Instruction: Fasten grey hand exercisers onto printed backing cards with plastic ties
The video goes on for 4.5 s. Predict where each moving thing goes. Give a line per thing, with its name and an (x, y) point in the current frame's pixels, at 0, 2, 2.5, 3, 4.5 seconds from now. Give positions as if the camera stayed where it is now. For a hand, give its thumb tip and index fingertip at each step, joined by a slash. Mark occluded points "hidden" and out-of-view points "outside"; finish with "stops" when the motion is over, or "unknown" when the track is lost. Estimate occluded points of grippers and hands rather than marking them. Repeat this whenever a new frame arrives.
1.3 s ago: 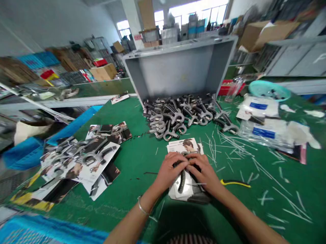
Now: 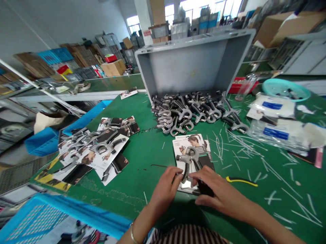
yellow and black cutting pliers: (234, 182) (234, 182) (234, 182) (234, 182) (199, 163)

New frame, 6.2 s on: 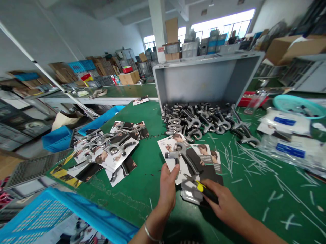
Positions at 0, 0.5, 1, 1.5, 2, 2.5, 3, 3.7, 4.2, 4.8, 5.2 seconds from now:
grey hand exerciser: (180, 152) (150, 150) (118, 149) stops
printed backing card: (180, 157) (150, 155) (117, 153) stops
yellow and black cutting pliers: (202, 188) (235, 193) (235, 189) stops
printed backing card: (204, 166) (204, 166) (207, 171) (202, 170) (184, 177) (185, 173) (187, 172) (186, 175) (187, 177) stops
white plastic tie: hidden hidden (249, 151) (247, 143) (188, 164) (185, 166) (190, 164) (185, 170) (187, 168) (188, 168) (190, 165)
right hand: (204, 195)/(198, 186) (238, 200)/(235, 180) (249, 152)/(250, 154) (249, 145)/(245, 145) (187, 163)/(189, 166) (185, 167)/(186, 170) (187, 169)/(187, 172) (188, 168)/(186, 171) (189, 167)/(189, 171) (191, 168)/(189, 170) (194, 164)/(189, 166)

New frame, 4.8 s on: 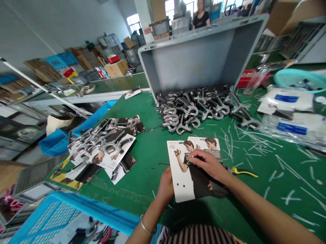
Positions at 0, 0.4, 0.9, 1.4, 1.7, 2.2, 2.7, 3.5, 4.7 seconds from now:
printed backing card: (188, 170) (188, 170) (188, 170) (186, 169) (188, 167) (193, 161) (189, 160) (189, 168) (187, 163)
white plastic tie: (187, 159) (189, 155) (186, 160) (186, 163) (193, 162) (199, 158) (198, 157) hidden hidden
white plastic tie: hidden hidden hidden hidden hidden (228, 142) (233, 142) (187, 147) (178, 151)
left hand: (184, 175)/(187, 168) (184, 175)/(187, 172) (184, 173)/(186, 175) (173, 165)/(174, 159) (183, 169)/(179, 161) (187, 162)/(185, 158) (173, 159)/(174, 155) (174, 157)/(177, 155) (174, 167)/(176, 167)
right hand: (190, 159)/(189, 161) (193, 155)/(188, 157) (191, 161)/(187, 161) (189, 163)/(189, 165) (202, 160)/(201, 163) (226, 145)/(229, 146) (232, 138)/(231, 141) (188, 147)/(185, 146) (180, 148)/(178, 149)

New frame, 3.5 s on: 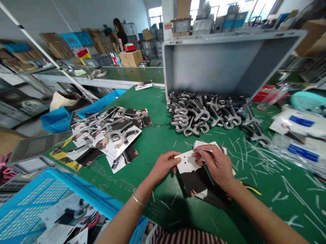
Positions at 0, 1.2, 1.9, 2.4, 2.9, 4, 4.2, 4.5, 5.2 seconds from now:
printed backing card: (196, 173) (193, 167) (193, 167) (194, 167) (194, 168) (200, 168) (200, 159) (209, 168) (215, 170)
white plastic tie: (200, 152) (186, 153) (185, 151) (185, 149) (186, 155) (189, 151) (184, 163) (199, 179) (209, 185)
left hand: (182, 159)/(184, 157) (177, 168)/(179, 169) (177, 175)/(182, 174) (184, 162)/(185, 156) (184, 161)/(184, 156) (183, 152)/(183, 151) (182, 158)/(179, 154) (193, 176)/(188, 165) (197, 160)/(195, 143)
right hand: (201, 152)/(197, 150) (188, 150)/(185, 151) (186, 150)/(183, 151) (188, 148)/(184, 148) (189, 153)/(183, 155) (194, 151)/(192, 153) (222, 149)/(217, 147) (270, 137)/(260, 135) (270, 145)/(254, 158)

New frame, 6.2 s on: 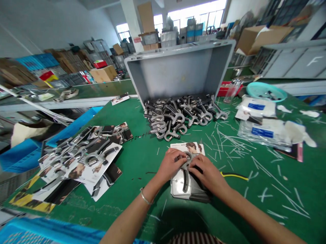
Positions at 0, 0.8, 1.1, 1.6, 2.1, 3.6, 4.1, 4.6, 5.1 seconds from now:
grey hand exerciser: (187, 163) (187, 165) (187, 166) (187, 165) (187, 163) (185, 157) (187, 161) (191, 166) (187, 165)
left hand: (188, 159)/(189, 158) (188, 162)/(188, 162) (188, 162)/(189, 163) (187, 162)/(188, 164) (194, 178)/(197, 182) unknown
right hand: (189, 168)/(189, 170) (190, 169)/(190, 173) (190, 169)/(190, 173) (190, 165)/(190, 169) (191, 163)/(187, 154) unknown

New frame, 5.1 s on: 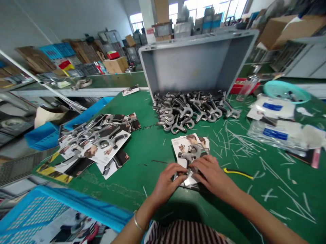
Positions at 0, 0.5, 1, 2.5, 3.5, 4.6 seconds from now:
left hand: (186, 177)/(188, 173) (187, 174)/(189, 172) (187, 172)/(189, 173) (185, 170)/(187, 170) (187, 171)/(188, 171) (189, 173)/(191, 173)
right hand: (194, 174)/(191, 170) (194, 172)/(189, 172) (195, 171)/(192, 173) (202, 176)/(200, 174) (194, 170)/(196, 174) (194, 172)/(195, 175)

